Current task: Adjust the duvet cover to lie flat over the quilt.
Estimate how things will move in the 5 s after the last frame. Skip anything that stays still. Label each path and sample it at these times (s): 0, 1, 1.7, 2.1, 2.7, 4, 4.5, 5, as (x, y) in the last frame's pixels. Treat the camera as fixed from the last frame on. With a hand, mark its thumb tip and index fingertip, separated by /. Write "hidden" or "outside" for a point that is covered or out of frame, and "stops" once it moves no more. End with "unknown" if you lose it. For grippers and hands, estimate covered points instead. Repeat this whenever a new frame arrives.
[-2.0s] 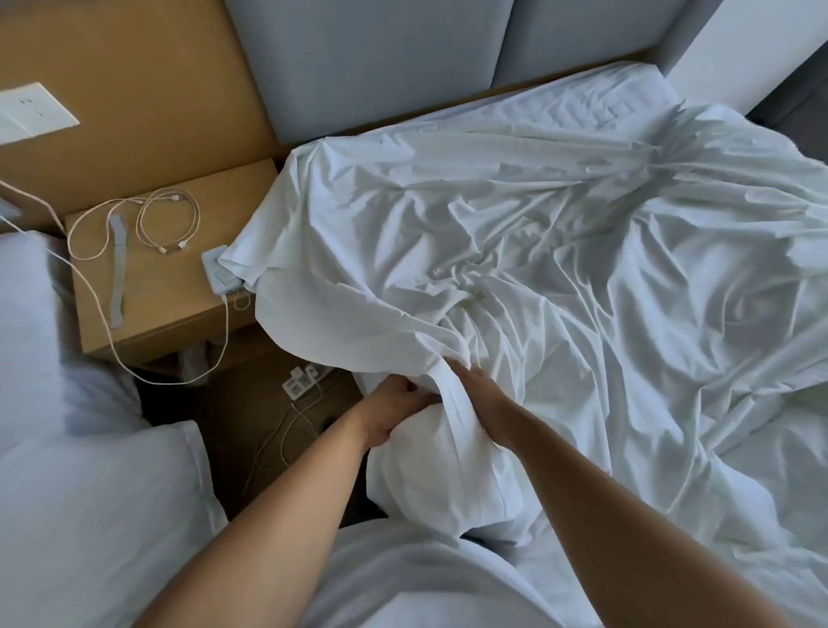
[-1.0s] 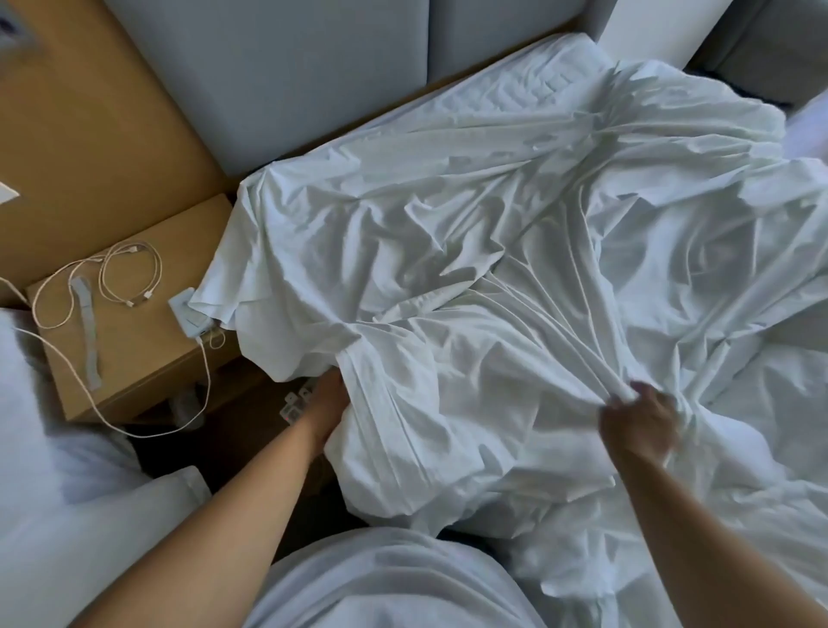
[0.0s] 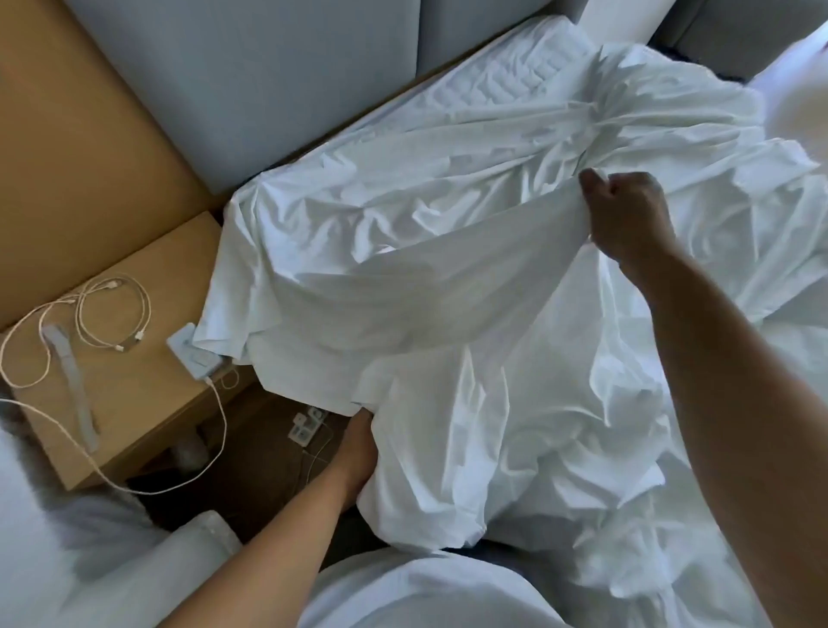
white duvet cover: (505, 285) (559, 285) (572, 285) (558, 271) (568, 267) (559, 268) stops
left hand: (386, 409)/(405, 423) (407, 392)/(410, 408) (451, 388)/(452, 394) (452, 339)/(449, 327) (466, 333)/(477, 326) (411, 433)/(438, 385) (420, 392)/(449, 377) (420, 335)/(440, 337)
right hand: (592, 170)/(595, 221) (543, 325)/(560, 333) (464, 367)/(475, 377) (482, 312)/(466, 324) (462, 317)/(484, 306) (410, 379)/(425, 341) (456, 343)/(450, 377) (475, 315)/(453, 347)

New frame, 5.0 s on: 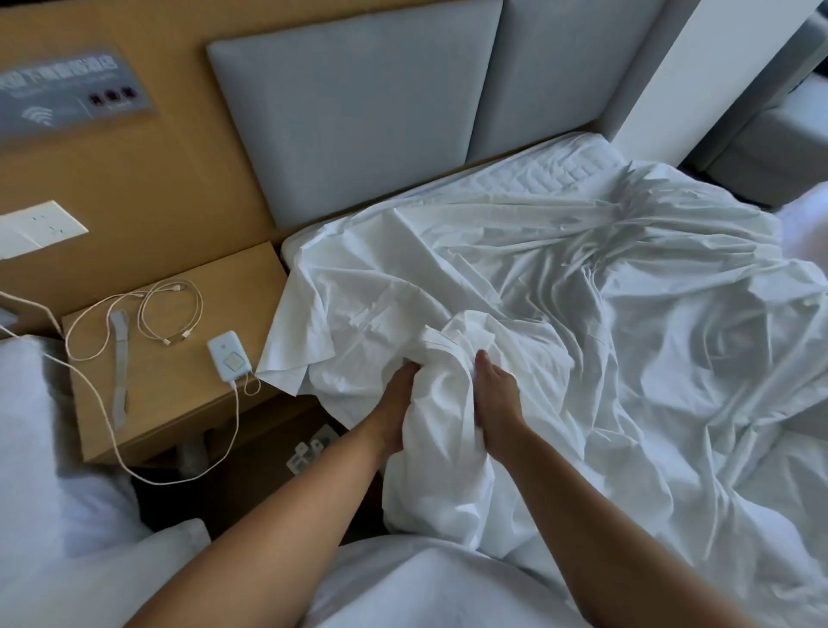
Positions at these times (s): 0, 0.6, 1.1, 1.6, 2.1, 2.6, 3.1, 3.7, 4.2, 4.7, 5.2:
white duvet cover: (556, 317) (561, 311) (558, 313) (555, 313) (563, 321) (557, 354) (559, 363) (555, 455) (594, 551) (596, 559) (627, 564)
white padded quilt: (792, 486) (792, 486) (792, 486) (792, 486) (792, 486) (792, 486) (792, 486) (792, 486) (792, 486) outside outside
left hand: (429, 358)/(447, 367) (417, 362)/(432, 362) (413, 364)/(416, 370) (411, 360)/(421, 363) (426, 434)/(408, 450) (433, 427)/(415, 426) (421, 473)/(404, 460) outside/(526, 596) outside outside outside
right hand: (480, 349)/(458, 377) (497, 444)/(488, 448) (416, 364)/(451, 389) (458, 378)/(449, 386) (477, 358)/(469, 368) (438, 415)/(441, 429) (404, 402)/(408, 407) (612, 604)/outside outside outside outside

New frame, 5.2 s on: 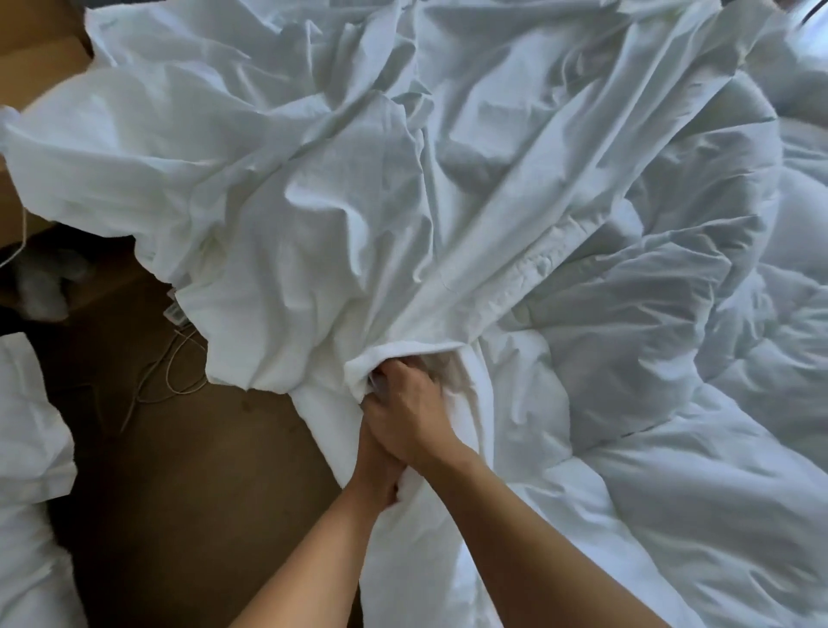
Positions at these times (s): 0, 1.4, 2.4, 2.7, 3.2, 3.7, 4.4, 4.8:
white duvet cover: (375, 181) (384, 216) (435, 201) (484, 208) (517, 189) (476, 176) (475, 121) (521, 116)
white padded quilt: (647, 375) (597, 378) outside outside outside outside outside outside
left hand: (400, 419)/(412, 415) (370, 396)/(381, 385) (418, 463)/(416, 473) (493, 468)/(490, 452) (569, 550)/(505, 483) (451, 491)/(443, 469) (489, 357)/(494, 334) (594, 353)/(549, 282)
right hand: (370, 391)/(375, 384) (414, 349)/(417, 344) (641, 370)/(619, 368) (644, 396)/(628, 393) (729, 395)/(715, 394) (578, 428)/(568, 420) (591, 539)/(597, 536) (637, 339)/(680, 319)

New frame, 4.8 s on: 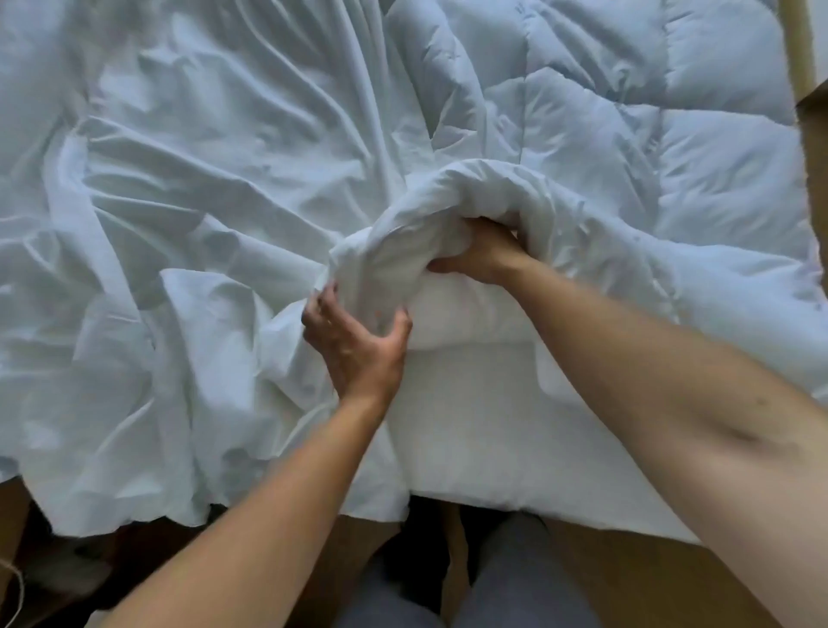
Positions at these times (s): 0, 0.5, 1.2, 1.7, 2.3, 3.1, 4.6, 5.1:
white duvet cover: (207, 233) (225, 232) (166, 244) (137, 206) (106, 192) (71, 162) (103, 85) (131, 120)
white padded quilt: (621, 194) (547, 200) (547, 200) (547, 200) (547, 200) (547, 200) (544, 146) (584, 194)
left hand: (401, 312)/(341, 293) (311, 281)/(322, 284) (270, 380)/(223, 331) (153, 314)/(148, 308) (155, 355)/(132, 352) (260, 269)/(260, 200) (152, 274)/(119, 240) (130, 242)/(155, 211)
right hand: (423, 268)/(444, 218) (372, 339)/(383, 344) (315, 314)/(330, 310) (368, 291)/(387, 316) (327, 209)/(325, 233) (325, 203)/(321, 223) unknown

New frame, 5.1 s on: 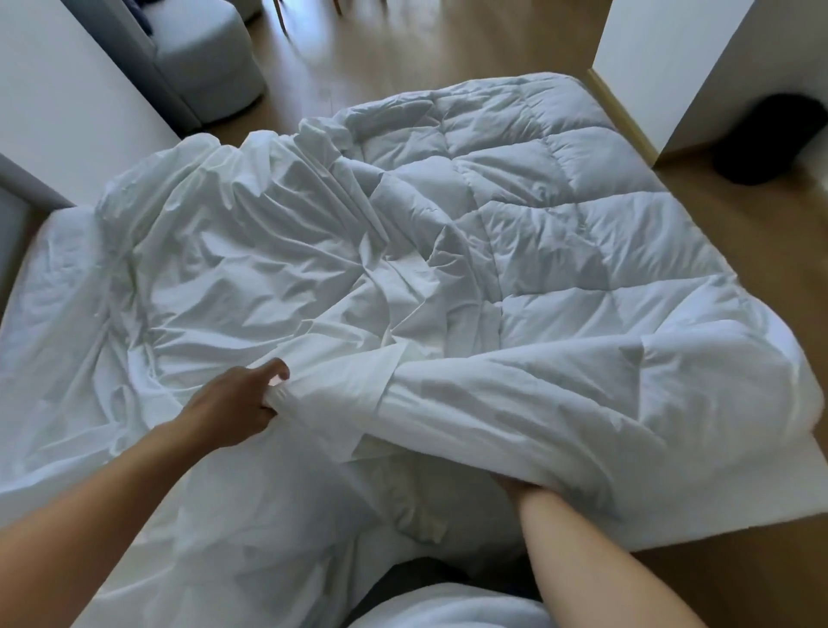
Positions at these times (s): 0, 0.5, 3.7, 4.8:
white duvet cover: (259, 324) (239, 304) (295, 337) (361, 378)
white padded quilt: (582, 285) (533, 214) (473, 253) (632, 324)
left hand: (267, 411)/(281, 382) (251, 369)/(270, 361) (355, 364)/(344, 346) (508, 564)/(508, 531)

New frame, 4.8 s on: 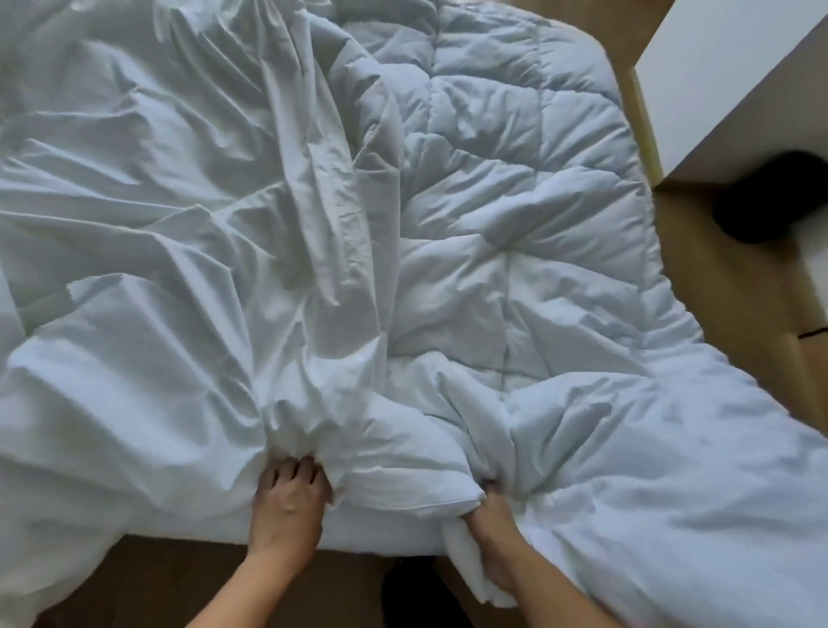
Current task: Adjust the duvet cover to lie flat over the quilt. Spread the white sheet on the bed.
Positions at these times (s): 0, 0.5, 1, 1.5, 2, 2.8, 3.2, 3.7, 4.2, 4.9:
white duvet cover: (181, 259) (138, 384) (121, 363) (27, 317) (27, 317) (27, 317) (27, 317) (27, 317) outside outside
white padded quilt: (543, 311) (546, 329) (509, 266) (490, 220) (464, 225) (467, 219) (467, 219) (467, 219) (467, 219) (467, 195)
left hand: (286, 533)/(304, 497) (318, 571)/(328, 562) (373, 522)/(351, 513) (570, 299)/(510, 283) (561, 298)/(498, 281) outside outside outside outside (276, 0)/(272, 10)
right hand: (452, 503)/(458, 487) (463, 592)/(439, 531) (436, 422)/(432, 377) (557, 278)/(540, 228) (564, 266)/(526, 224) outside outside outside outside outside

